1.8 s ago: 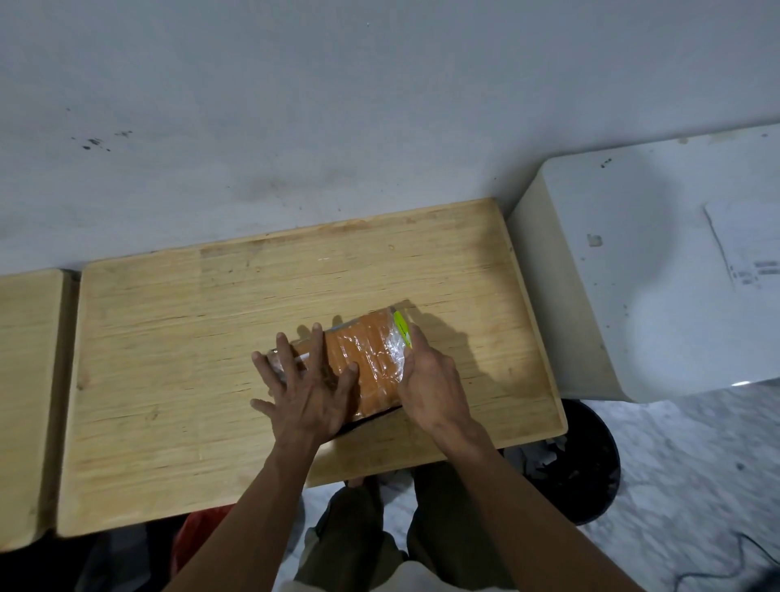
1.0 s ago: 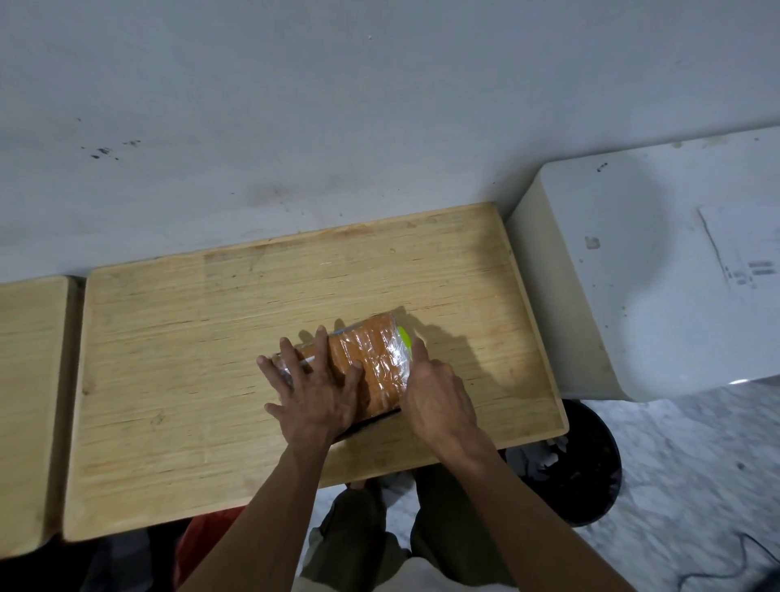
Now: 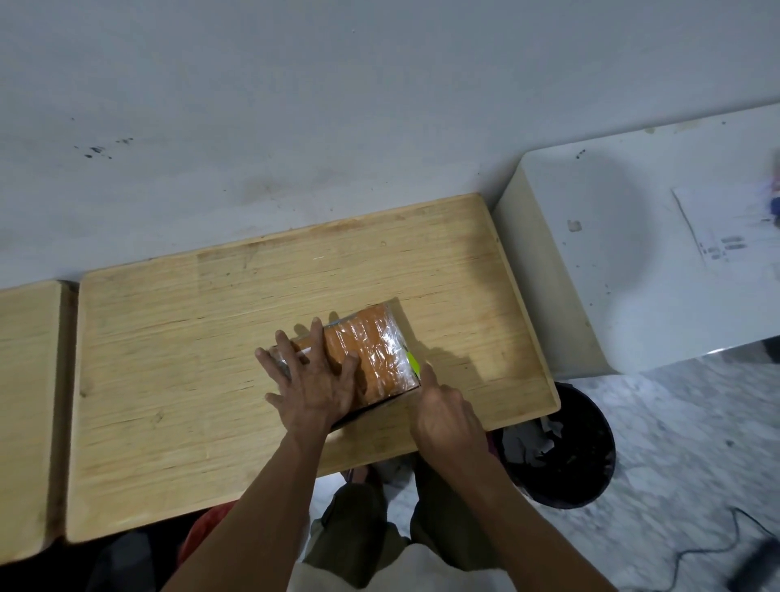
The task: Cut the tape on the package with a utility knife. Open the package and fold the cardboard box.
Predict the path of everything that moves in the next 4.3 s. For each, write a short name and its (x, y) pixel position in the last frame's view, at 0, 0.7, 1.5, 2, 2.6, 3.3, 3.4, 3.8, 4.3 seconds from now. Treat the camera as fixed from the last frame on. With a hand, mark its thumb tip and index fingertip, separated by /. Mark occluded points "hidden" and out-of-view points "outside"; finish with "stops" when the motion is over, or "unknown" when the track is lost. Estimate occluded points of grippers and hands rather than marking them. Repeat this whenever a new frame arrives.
taped brown cardboard box: (351, 363) (357, 363) (363, 369) (361, 365) (360, 363) (340, 365) (341, 367) (340, 344) (343, 313)
green and yellow utility knife: (416, 366) (448, 394) (469, 329) (461, 322) (457, 335) stops
left hand: (358, 354)/(316, 320) (358, 356)/(320, 320) (357, 359)/(320, 322) (359, 359)/(321, 321) (356, 356)/(320, 312) (299, 380)/(285, 347) (293, 368)/(283, 340) (271, 295)/(251, 281) (332, 316)/(307, 290)
right hand: (425, 399)/(426, 359) (448, 409)/(444, 384) (472, 342)/(467, 326) (465, 332)/(468, 337) (417, 355)/(415, 351) (412, 353)/(410, 337) (411, 340)/(408, 337) (402, 253)/(383, 265) (370, 291)/(375, 276)

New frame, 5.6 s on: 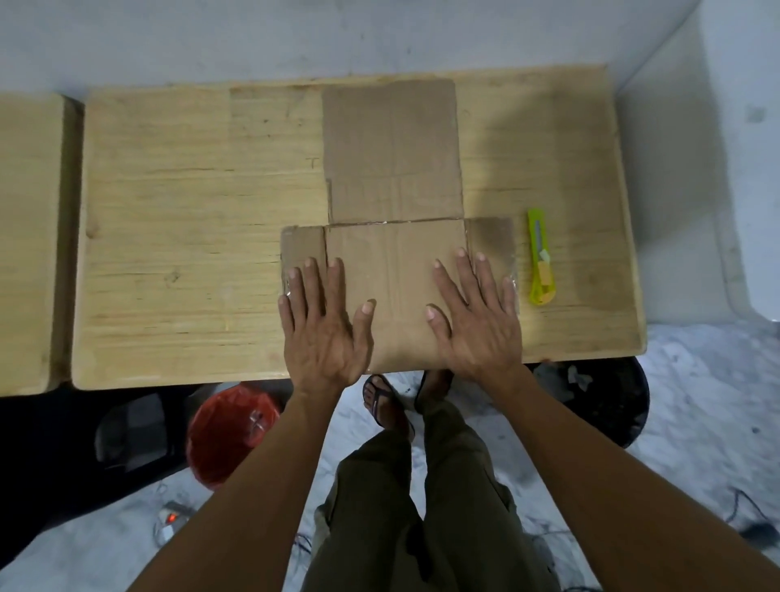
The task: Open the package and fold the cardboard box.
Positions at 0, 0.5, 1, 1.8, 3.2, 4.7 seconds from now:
taped brown cardboard box: (396, 250) (396, 250) (397, 233) (394, 222) (397, 202) (396, 196)
left hand: (362, 304)/(327, 265) (357, 323)/(325, 276) (365, 327)/(329, 285) (370, 288)/(289, 267) (368, 245)/(351, 217) (365, 215)/(322, 163)
right hand: (435, 308)/(446, 265) (446, 328)/(462, 280) (448, 325)/(465, 281) (438, 281)/(479, 242) (445, 237)/(457, 203) (430, 210)/(461, 144)

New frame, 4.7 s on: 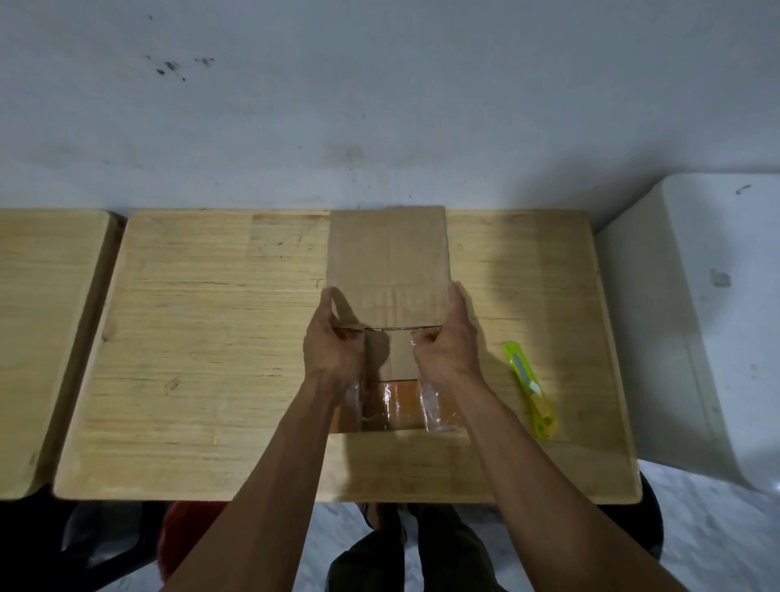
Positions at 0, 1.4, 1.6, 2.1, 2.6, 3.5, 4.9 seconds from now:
taped brown cardboard box: (390, 323) (391, 344) (392, 374) (389, 381) (391, 402) (388, 406) (388, 409)
left hand: (359, 339)/(325, 289) (274, 294)/(327, 306) (289, 297)/(333, 329) (343, 352)/(346, 338) (352, 371)/(346, 341) (374, 386)/(359, 342) (365, 384)/(343, 350)
right hand: (421, 339)/(451, 281) (485, 303)/(463, 297) (454, 327)/(446, 320) (438, 349)/(433, 333) (428, 374)/(430, 341) (405, 382)/(429, 342) (413, 390)/(445, 362)

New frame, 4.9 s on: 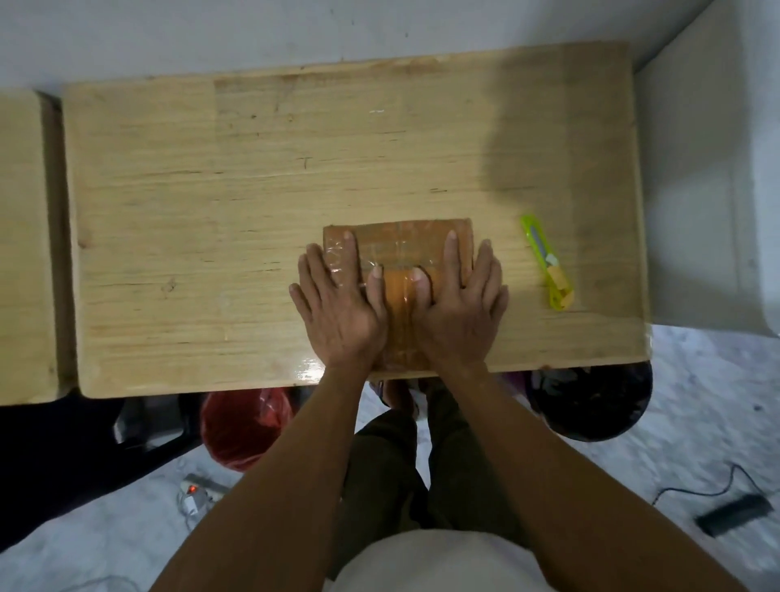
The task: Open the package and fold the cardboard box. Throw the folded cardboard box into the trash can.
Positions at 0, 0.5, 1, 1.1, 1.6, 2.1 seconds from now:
taped brown cardboard box: (399, 293) (412, 327) (546, 413) (616, 437) (741, 523) (677, 466)
left hand: (372, 269)/(344, 235) (387, 282)/(354, 245) (546, 373)/(512, 307) (607, 416)/(589, 353) (763, 514)/(737, 457) (691, 448)/(666, 411)
right hand: (423, 272)/(457, 240) (439, 303)/(491, 269) (605, 388)/(652, 357) (688, 423)/(724, 396) outside (712, 471)/(716, 458)

